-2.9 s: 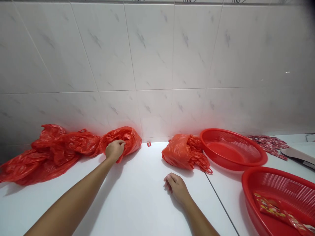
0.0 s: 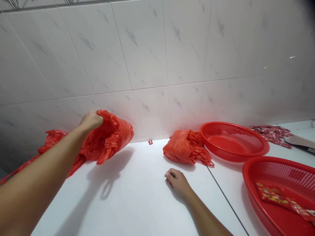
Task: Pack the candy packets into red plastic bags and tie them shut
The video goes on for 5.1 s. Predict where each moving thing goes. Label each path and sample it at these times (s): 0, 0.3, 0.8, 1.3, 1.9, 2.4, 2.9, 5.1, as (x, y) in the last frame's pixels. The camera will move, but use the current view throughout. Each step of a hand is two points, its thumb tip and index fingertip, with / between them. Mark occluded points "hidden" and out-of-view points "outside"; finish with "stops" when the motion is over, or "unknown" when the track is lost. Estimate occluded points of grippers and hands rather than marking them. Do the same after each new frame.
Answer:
red plastic bag stuffed with spare bags: (111, 139) (108, 150) (109, 163) (111, 182) (112, 152) stops
single red plastic bag: hidden (104, 124) (129, 164) (165, 221) (159, 173) (157, 173) (158, 174) (166, 185)
left hand: (108, 115)/(106, 116) (101, 122)/(103, 118) unknown

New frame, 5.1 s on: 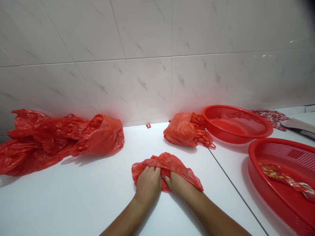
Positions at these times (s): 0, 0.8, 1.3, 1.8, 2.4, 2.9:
single red plastic bag: (166, 168) (168, 163) (162, 169) (163, 169) (168, 176) (161, 175)
left hand: (158, 175)/(162, 175) (159, 172)/(164, 165) (149, 176)/(147, 163) (160, 186)/(159, 169) (164, 197)/(163, 168) (153, 186)/(151, 162)
right hand: (162, 176)/(165, 170) (173, 172)/(170, 153) (167, 177)/(163, 164) (173, 178)/(169, 159) (167, 183)/(173, 154) (165, 176)/(166, 159)

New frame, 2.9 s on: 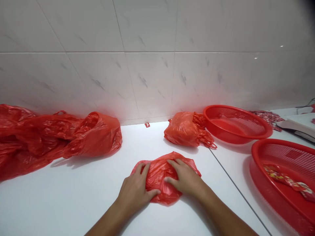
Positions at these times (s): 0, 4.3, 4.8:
bunch of red candy packets: (287, 181) hidden (268, 162)
left hand: (154, 190)/(151, 164) (152, 180)/(154, 169) (153, 183)/(156, 170)

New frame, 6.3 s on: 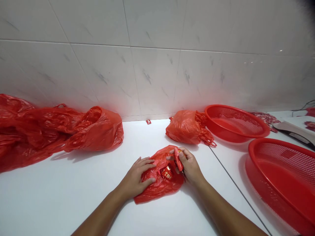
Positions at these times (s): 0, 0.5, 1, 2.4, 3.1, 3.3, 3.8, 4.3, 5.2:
single red plastic bag: (159, 176) (161, 176) (161, 176) (158, 166) (155, 162) (154, 160) (155, 164) (151, 162) (153, 166)
bunch of red candy packets: (172, 168) (169, 166) (172, 166) (161, 166) (162, 163) (159, 163) (163, 160) (161, 163) (159, 161)
left hand: (154, 179)/(157, 165) (154, 177)/(157, 165) (155, 178)/(157, 166) (139, 161)/(136, 151) unknown
right hand: (178, 151)/(174, 153) (170, 159)/(172, 152) (183, 151)/(182, 149) (178, 161)/(178, 147) (189, 152)/(193, 140) (185, 148)/(187, 139) (202, 150)/(196, 154) (179, 169)/(181, 145) (170, 188)/(180, 157)

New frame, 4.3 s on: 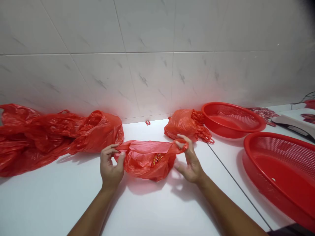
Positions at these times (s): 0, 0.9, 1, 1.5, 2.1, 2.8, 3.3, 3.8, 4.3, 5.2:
single red plastic bag: (149, 160) (152, 164) (152, 165) (157, 164) (165, 153) (164, 160) (160, 163) (162, 170) (165, 180) (165, 180)
bunch of red candy packets: (158, 160) (156, 159) (157, 160) (161, 164) (167, 153) (170, 163) hidden hidden hidden hidden
left hand: (123, 152)/(119, 152) (130, 161)/(133, 154) (132, 161)/(134, 158) (116, 159)/(120, 137) (151, 139)/(108, 110) (163, 172)/(151, 152) (157, 167)/(155, 158) (155, 166)/(157, 155) (154, 176)/(161, 161) (159, 166)/(160, 163)
right hand: (174, 165)/(175, 143) (166, 182)/(173, 152) (167, 180)/(175, 150) (191, 156)/(200, 133) (189, 157)/(216, 137) (190, 154)/(183, 144) (169, 161)/(171, 158) (170, 176)/(167, 147) (180, 150)/(178, 160) (162, 174)/(170, 175)

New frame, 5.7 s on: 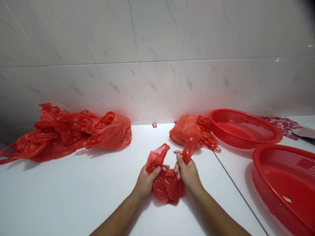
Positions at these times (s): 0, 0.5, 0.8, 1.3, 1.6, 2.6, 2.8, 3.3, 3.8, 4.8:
single red plastic bag: (167, 182) (168, 184) (171, 188) (169, 194) (167, 190) (167, 182) (168, 167) (163, 157) (162, 160) (167, 167)
left hand: (163, 167)/(164, 170) (167, 170)/(167, 175) (172, 177)/(168, 183) (163, 174)/(168, 180) (154, 161)/(167, 170) (147, 153)/(160, 161) (145, 153)/(148, 153) (137, 149)/(136, 149) (153, 155)/(157, 153) (170, 179)/(171, 163)
right hand: (177, 153)/(173, 155) (164, 185)/(161, 171) (168, 166)/(163, 182) (171, 168)/(174, 188) (169, 169)/(163, 171) (178, 161)/(170, 153) (187, 155)/(179, 158) (191, 144)/(190, 158) (172, 159)/(166, 158) (166, 169)/(163, 175)

